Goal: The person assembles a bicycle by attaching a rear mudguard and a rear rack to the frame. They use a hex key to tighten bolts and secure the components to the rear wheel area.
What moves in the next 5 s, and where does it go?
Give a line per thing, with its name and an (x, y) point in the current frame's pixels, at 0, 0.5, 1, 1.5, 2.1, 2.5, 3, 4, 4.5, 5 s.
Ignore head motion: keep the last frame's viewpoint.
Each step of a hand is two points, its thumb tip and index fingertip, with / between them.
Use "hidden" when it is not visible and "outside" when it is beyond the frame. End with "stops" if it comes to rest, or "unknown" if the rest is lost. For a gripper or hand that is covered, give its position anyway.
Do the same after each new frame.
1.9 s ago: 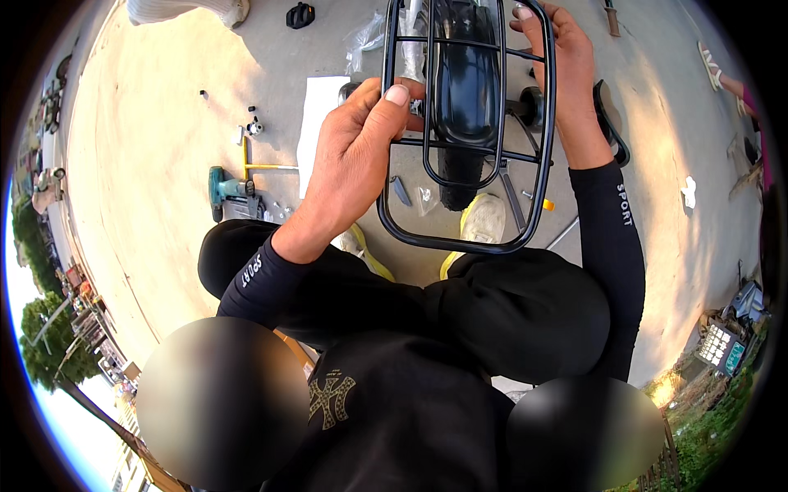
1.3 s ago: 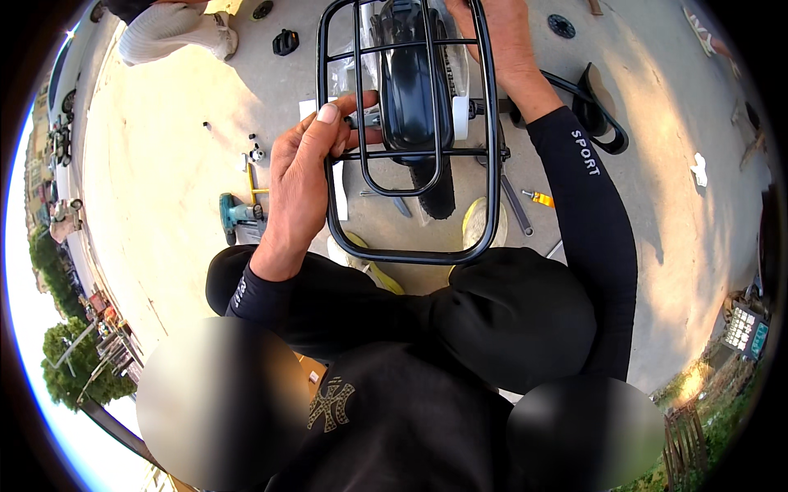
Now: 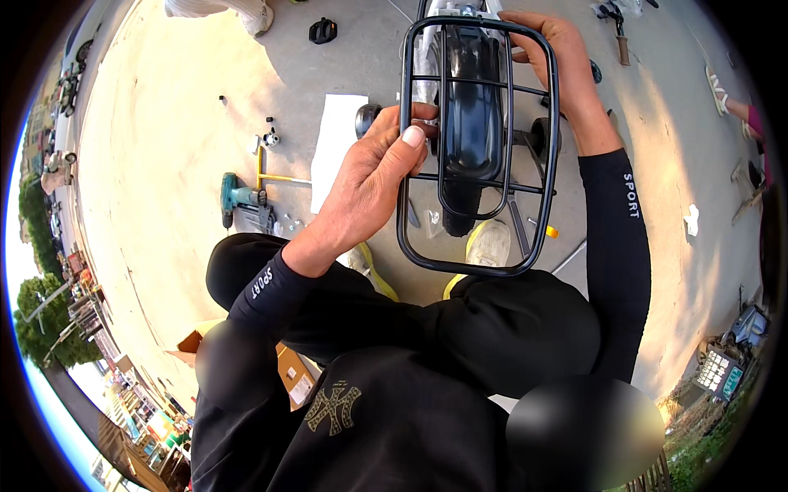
black metal rear rack: (478, 141) (498, 145) (518, 143) (600, 146) (586, 152) (525, 155) (526, 161) (493, 157) (484, 158) (477, 155)
small silver bolt: hidden hidden hidden (295, 226) (295, 226) hidden hidden (448, 1) hidden hidden
left hand: (419, 126)/(435, 118) (441, 149)/(440, 147) (460, 162)/(433, 163) (244, 230)/(242, 228) (320, 228)/(317, 224) (319, 236)/(319, 234) (323, 244)/(323, 238) (438, 9)/(447, 5) (472, 27)/(472, 24) (466, 30)/(471, 25)
right hand: (509, 27)/(499, 17) (512, 27)/(509, 30) (520, 19)/(527, 28) (556, 19)/(563, 25) (551, 30)/(557, 35) (510, 29)/(513, 38) (522, 32)/(517, 36) (509, 32)/(500, 33) (500, 36)/(489, 35) (495, 34)/(487, 36)

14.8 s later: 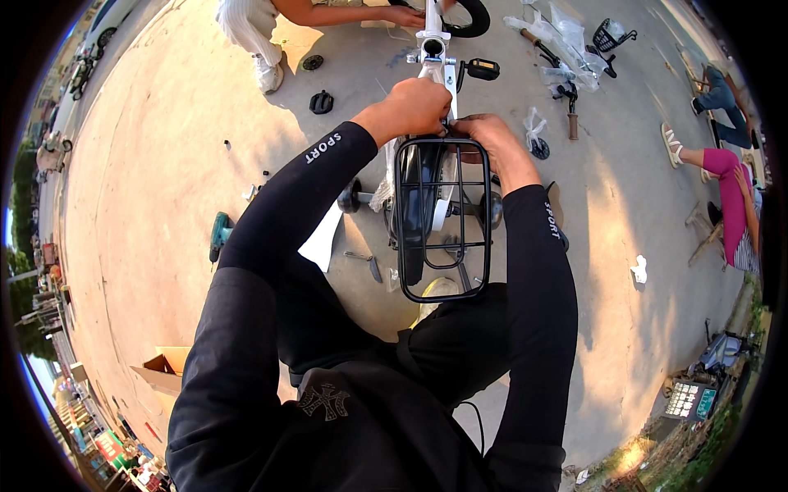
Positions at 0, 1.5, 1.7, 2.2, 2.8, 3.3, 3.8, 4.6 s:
black metal rear rack: (443, 218) (445, 217) (445, 214) (480, 215) (496, 217) (445, 213) (450, 223) (429, 219)
small silver bolt: hidden hidden hidden hidden hidden hidden (330, 135) (414, 124)
left hand: (436, 123)/(436, 117) (439, 121)/(441, 114) (435, 122)/(442, 114) (253, 232)/(257, 229) (274, 271)/(270, 262) (274, 266)/(272, 265) (329, 141)/(335, 133) (413, 126)/(416, 119)
right hand: (453, 121)/(449, 128) (457, 122)/(454, 127) (457, 119)/(452, 126) (477, 103)/(481, 119) (480, 123)/(486, 116) (435, 143)/(433, 127) (437, 152)/(447, 143) (424, 148)/(435, 141)

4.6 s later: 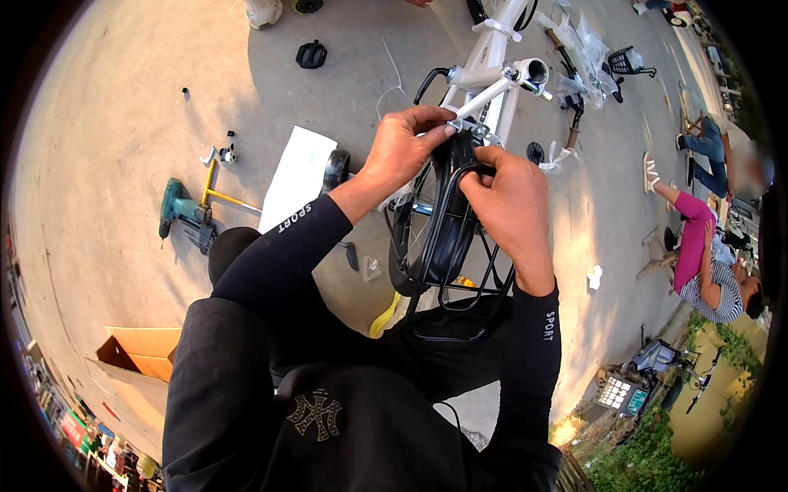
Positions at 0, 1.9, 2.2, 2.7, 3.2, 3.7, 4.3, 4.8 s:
black metal rear rack: (462, 252) (446, 255) (470, 261) (407, 252) (404, 253) (410, 253) (407, 256) (436, 260)
left hand: (450, 129)/(452, 118) (442, 137)/(419, 106) (434, 138)/(419, 105) (432, 141)/(419, 112) (427, 141)/(407, 114) (432, 148)/(405, 121) (426, 145)/(399, 134) (427, 144)/(395, 128)
right hand: (473, 172)/(479, 161) (435, 166)/(446, 146) (482, 181)/(482, 160) (458, 136)/(455, 127) (436, 135)/(449, 124) (439, 139)/(452, 132) (441, 136)/(448, 133) (505, 209)/(487, 203)

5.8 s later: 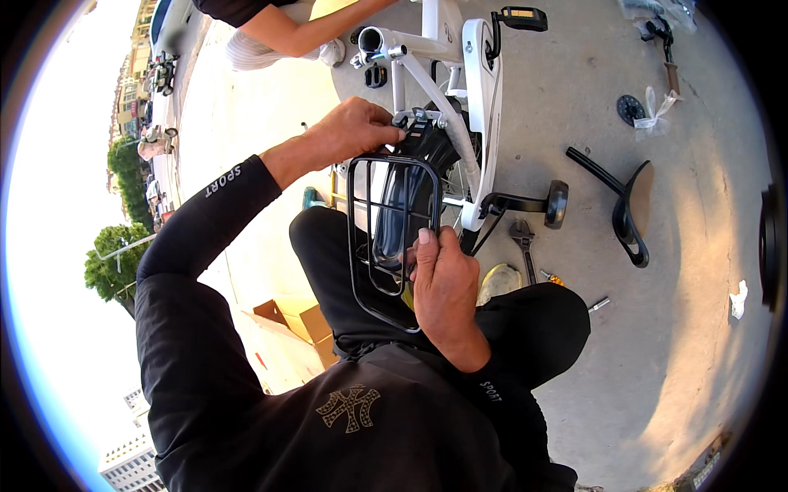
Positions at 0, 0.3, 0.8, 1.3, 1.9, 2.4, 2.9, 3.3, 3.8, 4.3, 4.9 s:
black metal rear rack: (394, 240) (393, 241) (394, 242) (461, 227) (503, 228) (499, 232) (477, 225) (462, 230) (448, 226) (436, 225) (433, 228)
small silver bolt: hidden hidden hidden hidden hidden hidden hidden hidden (363, 342) (357, 360) (343, 403)
left hand: (401, 134)/(391, 137) (400, 134)/(390, 145) (396, 137)/(387, 146) (440, 112)/(438, 107) (459, 102)/(466, 97) (461, 100)/(469, 91) (430, 113)/(438, 102) (431, 116)/(431, 114) (421, 122)/(416, 119) (417, 121)/(406, 124) (412, 123)/(401, 122)
right hand: (425, 232)/(427, 252) (414, 235)/(422, 250) (417, 237)/(428, 235) (383, 356)/(383, 348) (369, 242)/(369, 231) (358, 228)/(360, 225) (357, 247)/(361, 242) (354, 244)/(358, 241) (363, 343)/(364, 337) (315, 486)/(307, 462) (348, 384)/(347, 351)

